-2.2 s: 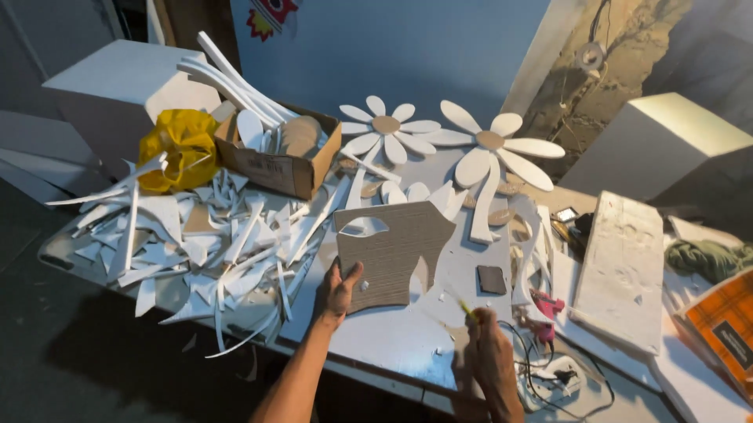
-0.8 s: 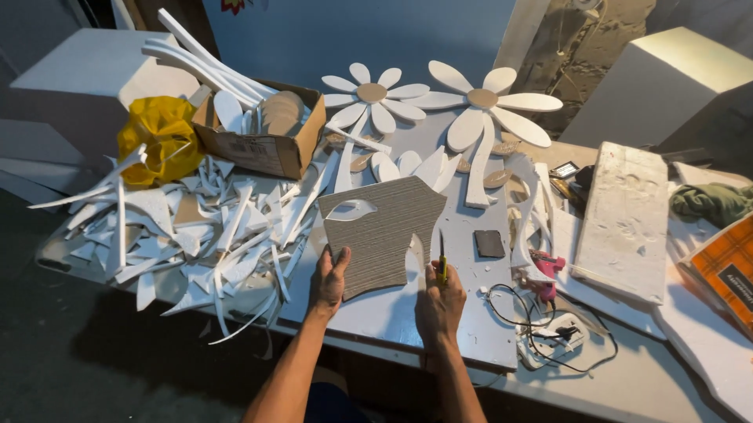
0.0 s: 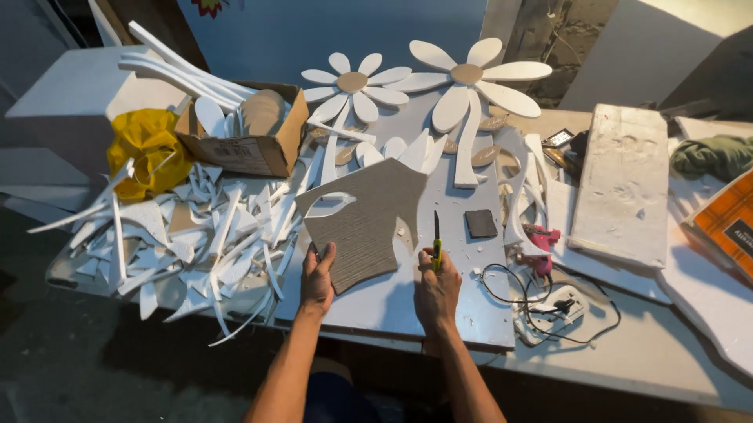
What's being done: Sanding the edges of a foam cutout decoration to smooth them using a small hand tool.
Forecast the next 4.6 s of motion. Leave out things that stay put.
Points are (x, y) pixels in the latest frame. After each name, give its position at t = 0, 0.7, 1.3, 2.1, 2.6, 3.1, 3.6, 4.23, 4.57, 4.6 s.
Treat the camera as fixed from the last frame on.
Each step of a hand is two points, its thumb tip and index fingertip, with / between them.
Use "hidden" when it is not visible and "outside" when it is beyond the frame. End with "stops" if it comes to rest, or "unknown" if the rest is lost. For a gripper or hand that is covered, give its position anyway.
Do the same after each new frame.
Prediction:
brown textured foam sheet with leaf-shaped hole: (360, 223) (380, 233) (362, 209) (312, 199) (334, 199) (341, 202) (376, 210) (391, 213) (404, 217) (406, 217)
yellow-handled craft knife: (437, 247) (468, 215) (431, 233) (428, 237) (429, 236) (429, 236) (447, 225) (474, 222) (365, 223) (364, 222)
left hand: (334, 241)/(327, 234) (315, 234)/(330, 227) (333, 231)/(327, 228) (283, 249)/(297, 239) (301, 237)/(310, 227) (310, 235)/(312, 226) (335, 235)/(338, 234) (354, 228)/(345, 218) (358, 238)/(346, 220) (358, 238)/(347, 221)
right hand: (420, 253)/(416, 258) (439, 222)/(438, 208) (406, 239)/(411, 231) (411, 252)/(413, 242) (413, 246)/(415, 240) (414, 242)/(413, 241) (423, 229)/(419, 219) (448, 235)/(466, 219) (372, 244)/(369, 227) (369, 242)/(367, 226)

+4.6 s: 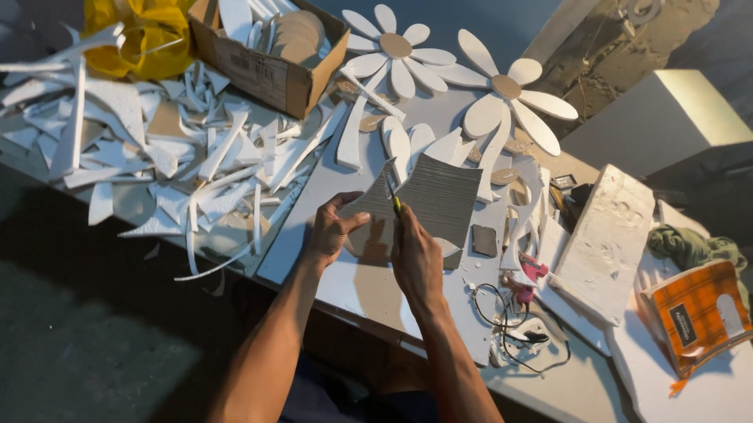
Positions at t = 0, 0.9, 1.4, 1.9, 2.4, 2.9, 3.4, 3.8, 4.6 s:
brown textured foam sheet with leaf-shaped hole: (428, 209) (424, 214) (424, 211) (424, 211) (427, 207) (428, 207) (428, 206) (427, 207) (427, 186)
yellow-handled craft knife: (397, 203) (386, 209) (388, 212) (385, 214) (384, 205) (385, 206) (382, 212) (382, 224) (389, 222)
left hand: (373, 214)/(364, 192) (376, 211)/(367, 199) (376, 209)/(370, 202) (377, 208)/(370, 199) (378, 210)/(372, 202) (377, 209)/(373, 201) (378, 209)/(372, 200) (375, 209)/(368, 198) (377, 224)/(375, 218)
right hand: (396, 225)/(397, 208) (386, 227)/(388, 217) (390, 230)/(391, 225) (390, 232)/(389, 231) (387, 218)/(381, 230) (391, 218)/(388, 225) (388, 226)/(385, 231) (387, 238)/(386, 241) (395, 237)/(392, 236)

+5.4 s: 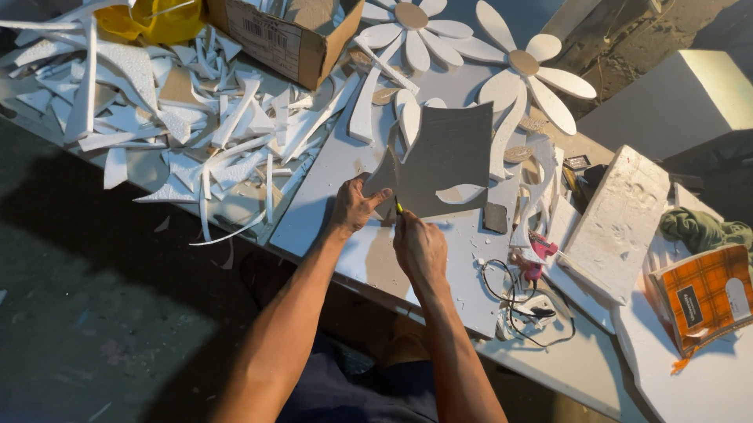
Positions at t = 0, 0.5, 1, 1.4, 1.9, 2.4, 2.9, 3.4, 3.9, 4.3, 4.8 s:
yellow-handled craft knife: (399, 207) (396, 216) (404, 230) (462, 194) (436, 212) (420, 185) (394, 183) (389, 180) (394, 190) stops
small pointed brown foam piece: hidden hidden (378, 180) (391, 195) (396, 192) (383, 203) (379, 204) stops
left hand: (389, 193)/(380, 191) (384, 194)/(375, 192) (390, 182)/(381, 184) (399, 205)/(396, 184) (382, 183)/(378, 184) (380, 188)/(381, 187) (386, 184)/(382, 182) (383, 186)/(382, 181) (384, 187)/(385, 186) (378, 186)/(380, 183) (383, 182)/(380, 179)
right hand: (404, 221)/(400, 224) (403, 231)/(399, 234) (408, 249)/(407, 243) (456, 207)/(461, 200) (410, 210)/(416, 218) (419, 203)/(419, 192) (395, 198)/(392, 187) (392, 194)/(388, 188) (401, 200)/(397, 201) stops

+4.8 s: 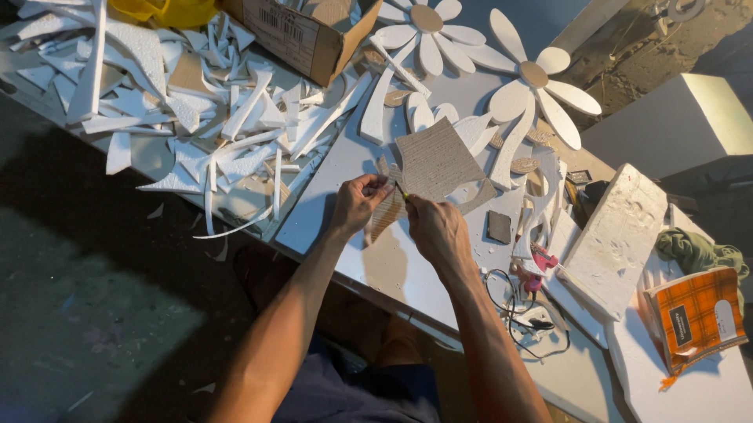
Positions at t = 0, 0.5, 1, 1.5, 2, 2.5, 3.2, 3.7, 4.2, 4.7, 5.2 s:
yellow-handled craft knife: (405, 196) (413, 194) (411, 200) (408, 200) (407, 188) (409, 203) (403, 203) (403, 211) (407, 210) (420, 215) (426, 216)
small pointed brown foam piece: (384, 209) (393, 204) (389, 202) (392, 193) (394, 184) (394, 183) (391, 181) (389, 177) stops
left hand: (392, 187)/(389, 183) (400, 194)/(398, 191) (394, 188)/(392, 185) (392, 187)/(386, 185) (396, 191)/(391, 184) (386, 189)/(384, 185) (393, 188)/(380, 187) (387, 184)/(376, 183) (389, 186)/(376, 184) (380, 183)/(364, 182) (384, 184)/(368, 185)
right hand: (412, 206)/(407, 202) (419, 205)/(414, 206) (416, 213)/(412, 213) (413, 214)/(408, 216) (414, 198)/(407, 195) (414, 216)/(410, 214) (406, 216)/(401, 219) (408, 225)/(402, 227) (412, 226)/(406, 221) (423, 233)/(416, 229) (429, 234)/(428, 222)

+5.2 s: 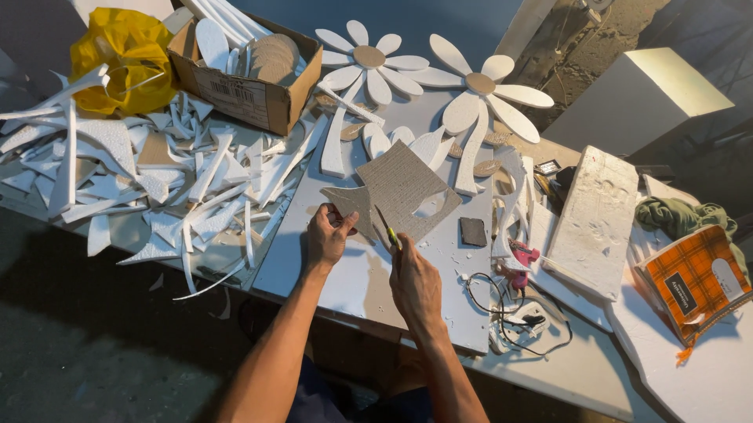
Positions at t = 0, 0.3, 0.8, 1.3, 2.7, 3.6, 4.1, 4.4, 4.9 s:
yellow-handled craft knife: (392, 236) (395, 234) (387, 231) (378, 232) (382, 235) (379, 236) (378, 235) (376, 236) (368, 219)
right hand: (398, 253)/(395, 241) (402, 250)/(398, 241) (391, 245)/(389, 237) (384, 244)/(379, 239) (387, 251)/(384, 248) (384, 249)/(380, 245) (384, 251)/(379, 247) (383, 252)/(378, 248) (373, 232)/(370, 232)

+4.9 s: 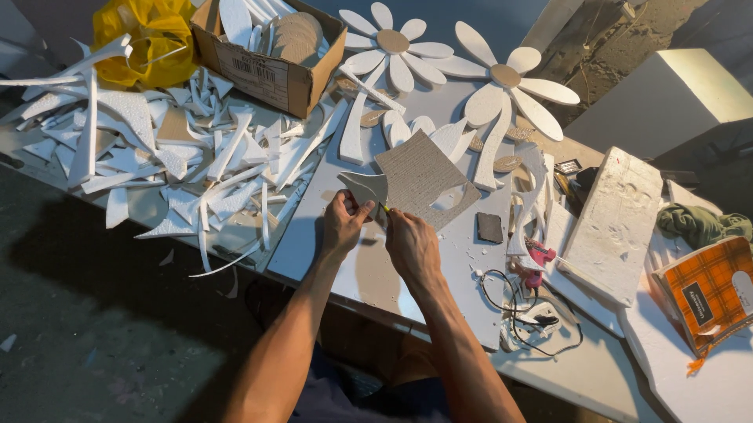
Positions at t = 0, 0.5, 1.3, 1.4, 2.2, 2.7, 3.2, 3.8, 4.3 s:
yellow-handled craft knife: (386, 209) (390, 220) (393, 221) (394, 222) (407, 240) stops
large white foam daisy with stem: (505, 82) (505, 82) (505, 82) (505, 82) (505, 82) (511, 72) (560, 42) outside outside
right hand: (391, 222)/(387, 223) (396, 241)/(393, 230) (392, 242)/(398, 221) (389, 245)/(397, 223) (475, 162)/(495, 172) (491, 159)/(506, 160) (512, 162)/(526, 166) (500, 156)/(511, 163) (497, 156)/(510, 163)

